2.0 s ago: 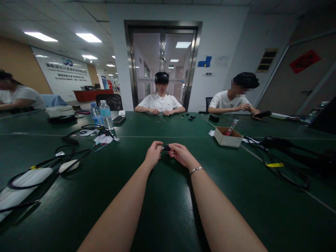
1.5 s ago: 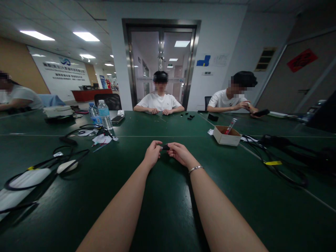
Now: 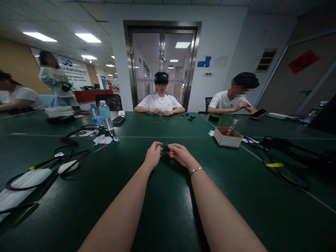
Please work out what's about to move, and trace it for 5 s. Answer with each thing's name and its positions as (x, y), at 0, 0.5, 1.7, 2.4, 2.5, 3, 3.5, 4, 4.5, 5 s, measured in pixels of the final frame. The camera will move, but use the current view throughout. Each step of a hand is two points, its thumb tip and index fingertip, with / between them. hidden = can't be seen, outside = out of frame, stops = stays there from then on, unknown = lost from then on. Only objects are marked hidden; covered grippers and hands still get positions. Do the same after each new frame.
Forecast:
right hand: (167, 146)/(168, 147) (167, 146)/(168, 147) (168, 148)/(167, 146) (165, 149)/(165, 141) (165, 151)/(167, 139) (164, 149)/(166, 142) (165, 147)/(166, 142) (164, 149)/(166, 142) (164, 150)/(167, 142) (165, 149)/(167, 147)

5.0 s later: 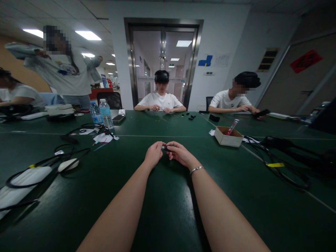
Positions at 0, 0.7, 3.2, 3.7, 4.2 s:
small black device with silver metal end: (165, 148) (166, 148) (179, 153) (176, 148) (175, 146)
right hand: (166, 148)/(167, 146) (166, 149)/(167, 146) (174, 158)/(174, 156) (172, 153)/(174, 150) (171, 150)/(171, 147)

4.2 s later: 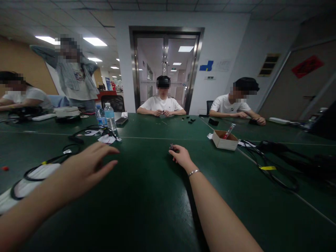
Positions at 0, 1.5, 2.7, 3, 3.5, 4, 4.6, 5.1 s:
small black device with silver metal end: (173, 148) (166, 149) (165, 150) (165, 150) (165, 150) (165, 151) (160, 147) (153, 147)
left hand: (115, 165)/(118, 154) (163, 149)/(162, 148) (163, 147)/(163, 150) (162, 147)/(162, 151) (160, 146)/(161, 147) (160, 148)/(163, 149) (156, 145)/(160, 146) (155, 141)/(153, 147)
right hand: (169, 152)/(169, 149) (167, 151)/(166, 146) (168, 151)/(167, 147) (168, 152)/(167, 147) (168, 151)/(166, 147) (167, 151)/(167, 147) (163, 150)/(161, 144) (158, 149)/(149, 146)

